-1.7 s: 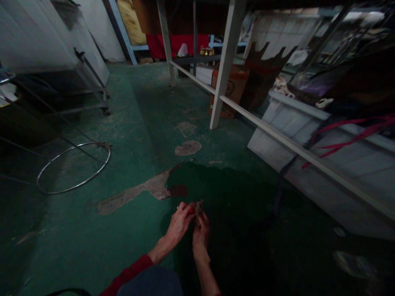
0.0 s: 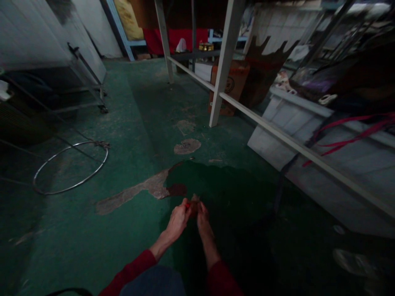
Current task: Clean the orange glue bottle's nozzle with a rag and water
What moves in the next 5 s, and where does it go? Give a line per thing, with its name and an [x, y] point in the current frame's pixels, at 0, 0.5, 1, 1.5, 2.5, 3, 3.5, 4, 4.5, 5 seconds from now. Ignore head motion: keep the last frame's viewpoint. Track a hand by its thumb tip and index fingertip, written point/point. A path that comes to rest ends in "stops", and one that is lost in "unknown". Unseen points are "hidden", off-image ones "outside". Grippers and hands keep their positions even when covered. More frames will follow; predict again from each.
orange glue bottle with red nozzle: [191, 208] [191, 210] [189, 206] [186, 206] [188, 213] [197, 217] [197, 221] [195, 224] [198, 221] [196, 225]
small grey-beige rag: [196, 201] [185, 232] [194, 199] [194, 209] [191, 202] [203, 201] [206, 199] [198, 211] [201, 213] hidden
left hand: [191, 206]/[191, 208] [191, 204]/[189, 206] [190, 205]/[189, 208] [185, 201]/[185, 205] [190, 215]/[191, 216] [193, 224]/[198, 224] [194, 223]/[199, 225] [194, 230]/[200, 229] [195, 225]/[200, 227] [193, 224]/[195, 225]
right hand: [196, 204]/[198, 200] [187, 226]/[185, 218] [194, 201]/[194, 199] [191, 225]/[188, 215] [195, 214]/[192, 207] [205, 203]/[205, 199] [207, 193]/[209, 188] [203, 218]/[202, 210] [203, 222]/[201, 217] unknown

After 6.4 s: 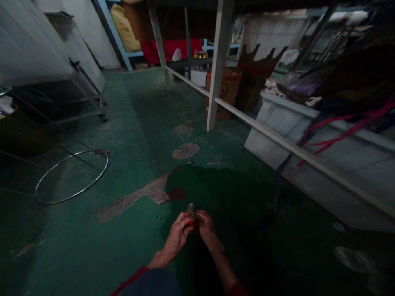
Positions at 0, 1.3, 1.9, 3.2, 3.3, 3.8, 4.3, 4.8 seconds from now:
small grey-beige rag: [193, 212] [191, 220] [192, 221] [195, 222] [196, 223] [194, 221] [195, 219] [197, 225]
left hand: [191, 225]/[195, 223] [188, 228]/[189, 206] [186, 229]/[188, 204] [187, 230]/[189, 205] [187, 228]/[187, 205] [188, 227]/[191, 203] stops
right hand: [196, 219]/[191, 214] [190, 226]/[186, 221] [189, 223]/[186, 219] [194, 225]/[191, 215] [193, 236]/[189, 225] [195, 218]/[191, 216] [196, 220]/[191, 216] [195, 222]/[193, 218]

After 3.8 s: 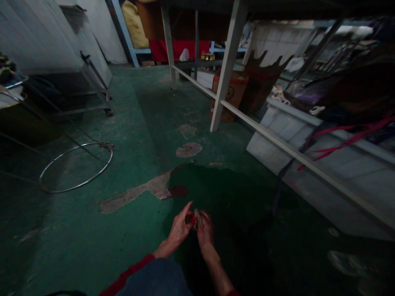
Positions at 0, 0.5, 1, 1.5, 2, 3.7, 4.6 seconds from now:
small grey-beige rag: [197, 217] [197, 215] [199, 221] [201, 219] [191, 212] [197, 215] [210, 218]
right hand: [198, 214]/[193, 212] [198, 216]/[193, 212] [197, 218]/[196, 214] [203, 217]/[197, 210] [196, 218]/[191, 215] [203, 217]/[196, 213] [207, 217]/[202, 210]

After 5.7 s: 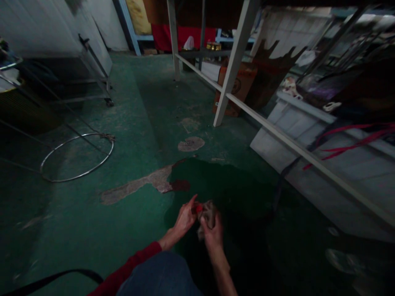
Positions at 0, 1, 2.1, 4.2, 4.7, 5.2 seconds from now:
small grey-beige rag: [207, 216] [212, 213] [194, 192] [199, 225] [204, 217] [210, 217]
left hand: [196, 213]/[199, 195] [198, 217]/[203, 200] [193, 213]/[194, 214] [196, 190]/[197, 188] [202, 201]/[204, 203] [198, 216]/[199, 212]
right hand: [206, 213]/[210, 204] [212, 207]/[215, 201] [198, 193]/[199, 190] [211, 204]/[199, 202] [210, 205]/[205, 199] [210, 217]/[206, 214]

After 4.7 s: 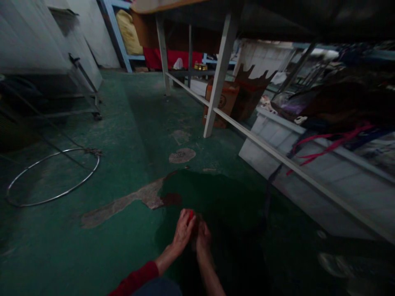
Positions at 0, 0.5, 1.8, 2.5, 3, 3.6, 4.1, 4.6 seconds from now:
orange glue bottle with red nozzle: [194, 221] [191, 227] [191, 223] [187, 226] [191, 226] [184, 226] [192, 227] [190, 228]
small grey-beige rag: [197, 230] [203, 229] [195, 233] [190, 240] [191, 239] [189, 233] [217, 230] [195, 227]
left hand: [194, 213]/[196, 215] [190, 230]/[192, 225] [187, 233]/[193, 223] [189, 229]/[192, 227] [189, 228]/[192, 227] [188, 227]/[193, 230] [193, 229]/[195, 222] [188, 232]/[195, 225]
right hand: [202, 216]/[198, 211] [203, 230]/[199, 226] [194, 227]/[190, 227] [192, 227]/[188, 227] [192, 230]/[190, 221] [192, 228]/[187, 227] [217, 222]/[216, 221] [194, 230]/[192, 223]

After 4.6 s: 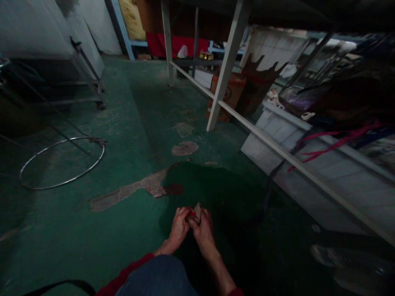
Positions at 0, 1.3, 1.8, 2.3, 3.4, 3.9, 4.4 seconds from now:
orange glue bottle with red nozzle: [192, 215] [192, 212] [191, 212] [194, 214] hidden [200, 220] [200, 220]
small grey-beige rag: [196, 215] [200, 212] [197, 213] hidden [200, 217] [226, 205] [189, 195]
left hand: [190, 219]/[196, 213] [191, 216]/[196, 211] [189, 217]/[195, 212] [193, 216]/[195, 210] [197, 224]/[201, 214] [181, 190]/[193, 189] unknown
right hand: [195, 217]/[193, 211] [198, 207]/[199, 203] [193, 214]/[193, 211] unknown

